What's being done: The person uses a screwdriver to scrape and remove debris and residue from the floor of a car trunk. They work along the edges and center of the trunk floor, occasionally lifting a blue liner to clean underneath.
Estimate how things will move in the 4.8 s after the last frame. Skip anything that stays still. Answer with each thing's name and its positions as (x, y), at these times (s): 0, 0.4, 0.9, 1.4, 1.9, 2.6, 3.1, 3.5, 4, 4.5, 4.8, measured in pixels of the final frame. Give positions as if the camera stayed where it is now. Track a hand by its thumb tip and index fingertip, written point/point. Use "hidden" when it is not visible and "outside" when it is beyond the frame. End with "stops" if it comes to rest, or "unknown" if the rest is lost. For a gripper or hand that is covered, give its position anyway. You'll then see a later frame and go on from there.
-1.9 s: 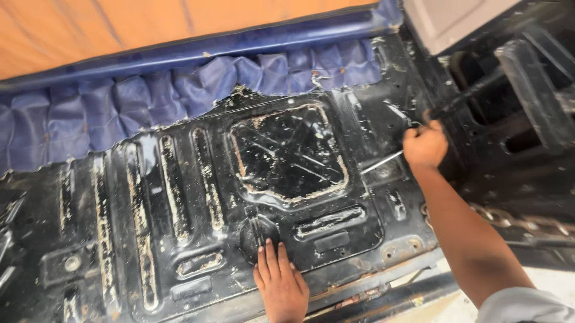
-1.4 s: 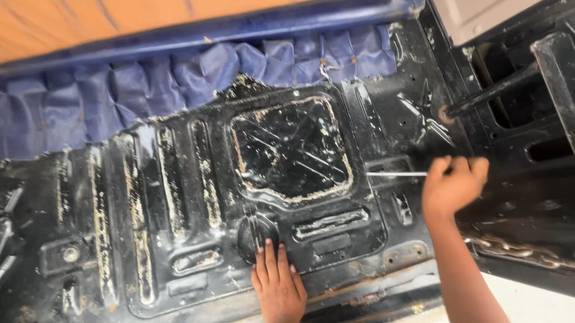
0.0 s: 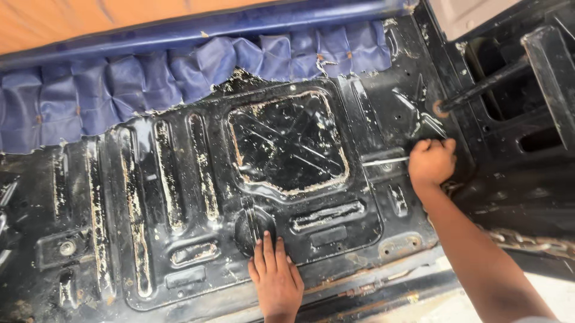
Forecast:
green-handled screwdriver: (402, 159) (396, 160) (381, 186) (375, 222) (393, 260) (380, 256) (373, 259) (374, 265) (375, 265) (376, 261) (371, 259)
left hand: (288, 261)/(276, 239) (289, 261)/(277, 238) (288, 260)/(278, 238) (286, 251)/(276, 231) (282, 237)/(269, 219) (282, 238)/(269, 220) (281, 243)/(268, 224) (282, 244)/(268, 225) (281, 249)/(266, 230) (280, 245)/(265, 226) (281, 242)/(266, 224)
right hand: (429, 139)/(432, 144) (416, 134)/(422, 143) (391, 180)/(404, 172) (381, 249)/(394, 237) (401, 275)/(409, 260) (383, 269)/(390, 258) (374, 274)/(381, 269) (375, 276)/(383, 269) (373, 279)/(378, 272) (376, 275)/(380, 266) (372, 273)/(377, 262)

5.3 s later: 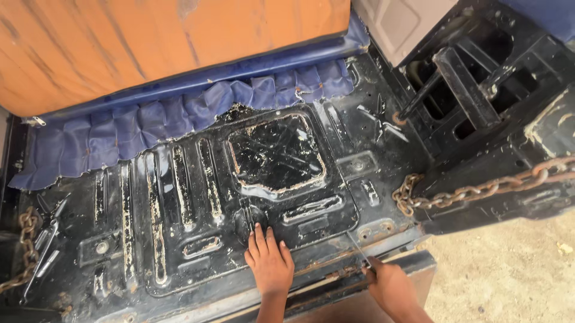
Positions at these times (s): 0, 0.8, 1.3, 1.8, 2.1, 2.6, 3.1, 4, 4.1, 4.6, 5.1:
green-handled screwdriver: (365, 257) (358, 248) (360, 239) (353, 236) (350, 243) (351, 240) (355, 244) (354, 240) (351, 247) (361, 250) (350, 256)
left hand: (281, 244)/(268, 229) (275, 238)/(261, 224) (303, 250)/(293, 232) (347, 237)/(352, 242) (345, 236)/(346, 228) (349, 233)/(350, 230) (350, 238)/(354, 237) (348, 234)/(354, 235) (335, 235)/(342, 239) (265, 270)/(252, 259) (269, 264)/(247, 257)
right hand: (366, 269)/(368, 260) (360, 263)/(363, 247) (363, 255)/(365, 236) (358, 247)/(356, 229) (355, 234)/(356, 240) (362, 248)/(361, 245) (363, 258)/(371, 257) (362, 245)/(366, 253) (359, 248)/(358, 262) (363, 257)/(371, 259) (357, 259)/(354, 280)

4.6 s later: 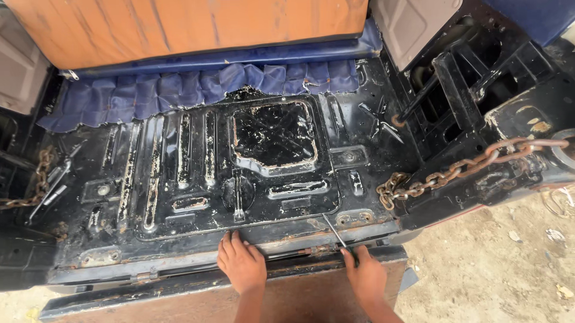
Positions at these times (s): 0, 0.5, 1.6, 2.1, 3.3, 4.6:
green-handled screwdriver: (343, 244) (333, 250) (338, 252) (330, 252) (332, 238) (245, 254)
left hand: (247, 243)/(236, 230) (251, 238)/(232, 227) (251, 190)/(256, 195) (247, 183)/(255, 191) outside/(158, 320) (194, 263)/(180, 235)
right hand: (344, 250)/(352, 255) (339, 253)/(333, 274) (338, 254)/(343, 267) (333, 257)/(335, 273) (337, 236)/(333, 254) (241, 260)/(248, 276)

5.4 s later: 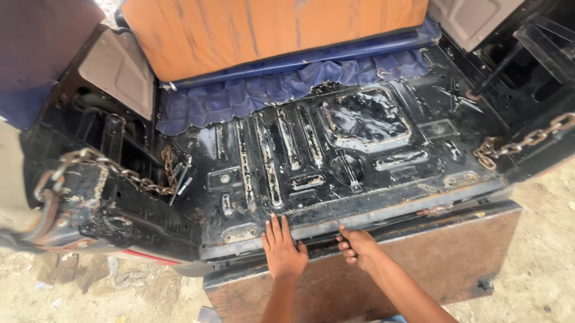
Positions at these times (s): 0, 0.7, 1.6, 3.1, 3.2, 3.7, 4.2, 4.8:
green-handled screwdriver: (341, 228) (355, 200) (339, 241) (346, 222) (350, 221) (359, 227) (335, 265) (238, 238)
left hand: (299, 244)/(280, 217) (301, 243)/(283, 220) (300, 248)/(288, 225) (311, 235)/(296, 216) (312, 233)/(296, 213) (302, 227)/(295, 211) (316, 247)/(326, 244) (248, 235)/(239, 231)
right hand: (341, 226)/(342, 240) (362, 205)/(370, 219) (344, 245)/(343, 261) (347, 219)/(351, 223) (348, 215)/(349, 220) (363, 227)/(359, 239) (342, 273)/(340, 284) (341, 165)/(352, 154)

